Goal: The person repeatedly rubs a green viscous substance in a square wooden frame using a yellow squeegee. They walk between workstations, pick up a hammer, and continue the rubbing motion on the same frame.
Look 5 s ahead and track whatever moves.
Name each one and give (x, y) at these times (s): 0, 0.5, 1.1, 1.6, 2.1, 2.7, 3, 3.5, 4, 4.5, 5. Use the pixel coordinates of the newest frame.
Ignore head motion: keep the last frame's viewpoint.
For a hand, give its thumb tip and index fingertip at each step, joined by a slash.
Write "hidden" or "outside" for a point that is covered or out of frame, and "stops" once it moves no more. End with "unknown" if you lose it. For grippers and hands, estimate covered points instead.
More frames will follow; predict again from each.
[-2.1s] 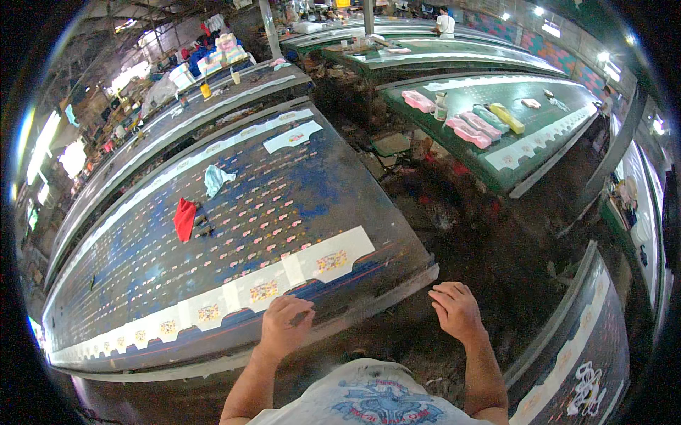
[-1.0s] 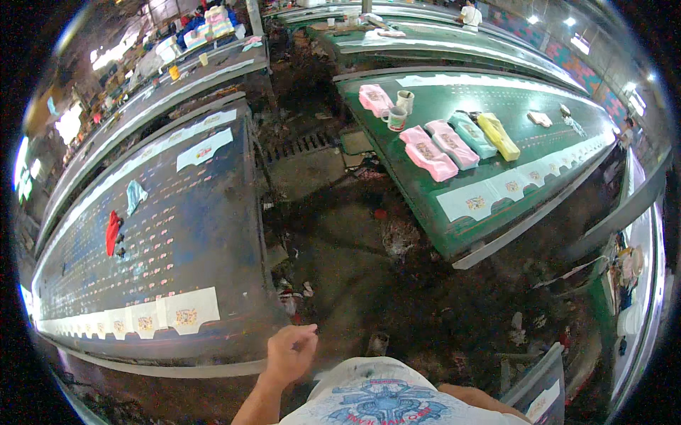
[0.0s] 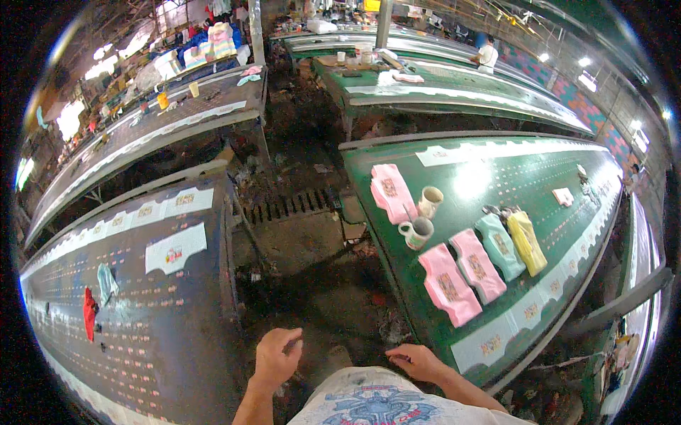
left hand: (299, 343)/(299, 333) (278, 251)/(276, 238) (266, 155)/(266, 147) (267, 108)/(267, 103) (281, 88)/(281, 85) (281, 73)/(281, 69) (281, 62)/(282, 58) (280, 61)/(279, 58) (277, 46)/(277, 43) (261, 55)/(261, 53) (259, 52)/(258, 50)
right hand: (393, 360)/(387, 351) (344, 250)/(338, 246) (324, 123)/(320, 122) (304, 100)/(300, 99) (311, 86)/(309, 86) (307, 62)/(305, 59) (303, 56)/(300, 55) (296, 55)/(294, 54) (298, 43)/(296, 41) (285, 42)/(283, 41) (283, 44)/(282, 43)

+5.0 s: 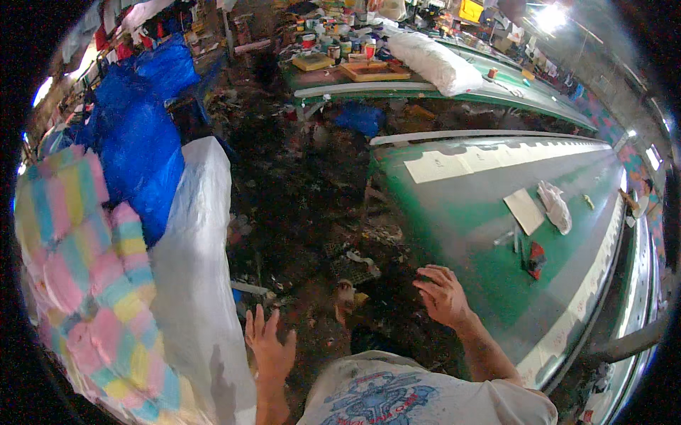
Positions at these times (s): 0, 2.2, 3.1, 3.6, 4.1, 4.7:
claw hammer with black and yellow handle: hidden hidden hidden hidden (298, 38) (289, 62)
left hand: (291, 334)/(275, 311) (274, 68)/(275, 62) (307, 62)/(308, 60) (313, 61)/(317, 59) (303, 36)/(305, 37) (292, 49)/(299, 52)

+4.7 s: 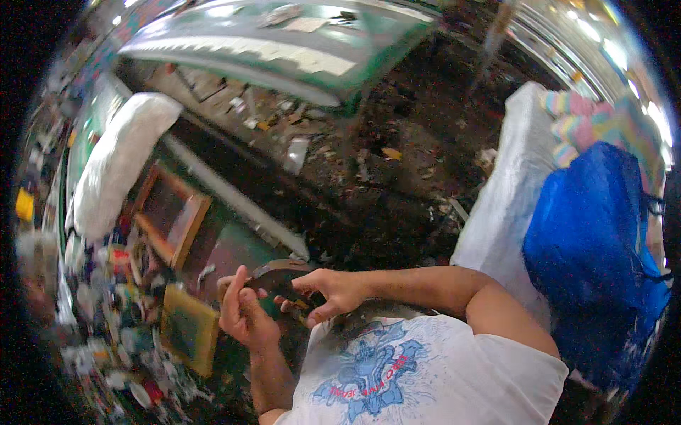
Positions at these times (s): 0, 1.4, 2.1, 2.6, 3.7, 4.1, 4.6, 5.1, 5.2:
claw hammer with black and yellow handle: (281, 278) (493, 113) (468, 55) (454, 32) (498, 10) (514, 16) (521, 13) (512, 5) (512, 5)
left hand: (244, 291)/(241, 269) (446, 61)/(442, 46) (461, 33)/(460, 30) (450, 11)/(446, 10) (466, 6)/(466, 5) (480, 3)/(481, 2) (495, 7)/(496, 7) stops
right hand: (308, 327)/(286, 307) (486, 114)/(489, 113) (471, 48)/(469, 50) (458, 39)/(458, 40) (495, 9)/(496, 10) (511, 15)/(512, 15) (518, 13)/(519, 13) (509, 5)/(511, 5) (509, 5)/(510, 5)

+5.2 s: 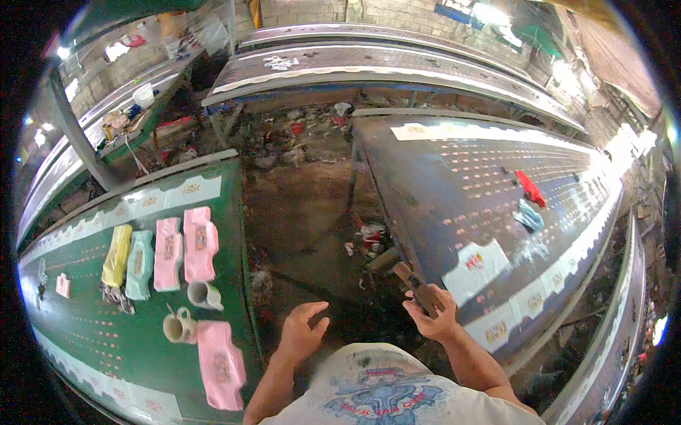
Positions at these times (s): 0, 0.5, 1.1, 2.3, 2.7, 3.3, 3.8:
claw hammer with black and yellow handle: (422, 295) (386, 157) (394, 102) (440, 105) (451, 112) (482, 105) (504, 119)
left hand: (327, 322)/(326, 305) (305, 192)/(303, 180) (306, 112)/(310, 106) (379, 76)/(386, 73) (415, 85)/(423, 83) (453, 88)/(458, 86) (475, 94)/(480, 93)
right hand: (403, 304)/(409, 294) (371, 160)/(375, 155) (383, 103)/(387, 101) (435, 105)/(439, 103) (450, 114)/(453, 110) (476, 104)/(481, 103) (498, 118)/(499, 117)

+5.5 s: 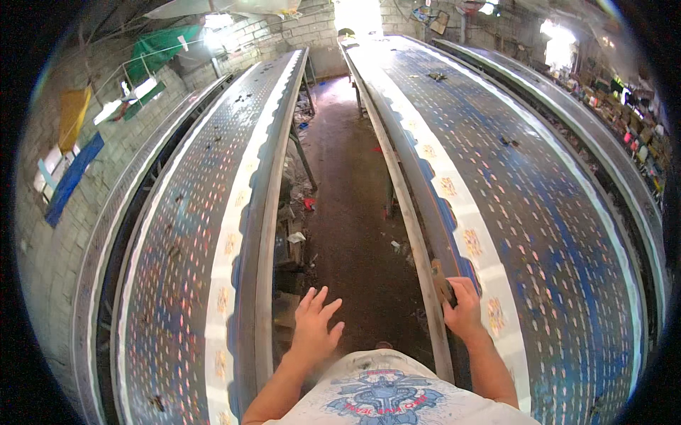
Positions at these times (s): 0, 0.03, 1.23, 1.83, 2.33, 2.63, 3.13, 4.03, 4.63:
claw hammer with black and yellow handle: (445, 287) (439, 277) (371, 100) (344, 75) (356, 71) (351, 64) (346, 56) (356, 57) (353, 52)
right hand: (444, 305)/(445, 290) (439, 293)/(439, 277) (369, 104)/(369, 97) (346, 77)/(344, 72) (354, 73)/(355, 69) (347, 65)/(348, 64) (344, 55)/(345, 56) (355, 57)/(357, 56) (339, 55)/(339, 55)

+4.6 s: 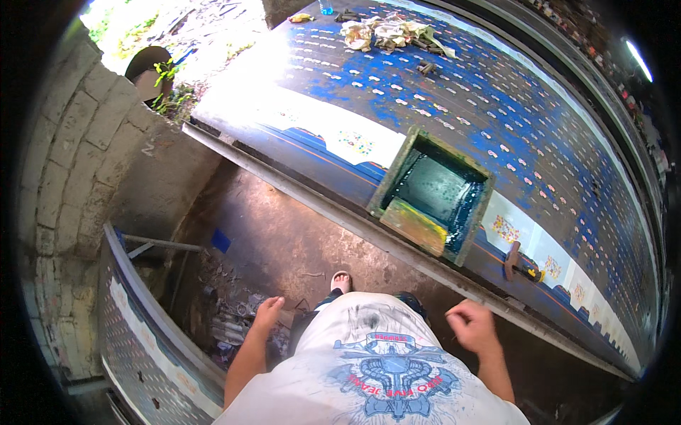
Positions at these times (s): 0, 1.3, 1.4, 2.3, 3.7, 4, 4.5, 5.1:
left hand: (286, 301)/(284, 300) (264, 296)/(277, 307) (264, 294)/(275, 305) (379, 321)/(381, 319) (390, 310)/(397, 308) (391, 313)/(398, 308) (377, 318)/(380, 313) (386, 321)/(387, 318)
right hand: (453, 316)/(452, 315) (382, 340)/(387, 337) (376, 336)/(380, 329) (406, 308)/(397, 312) (396, 321)/(397, 320) (388, 326)/(393, 320) (390, 326)/(398, 315) (388, 332)/(396, 329)

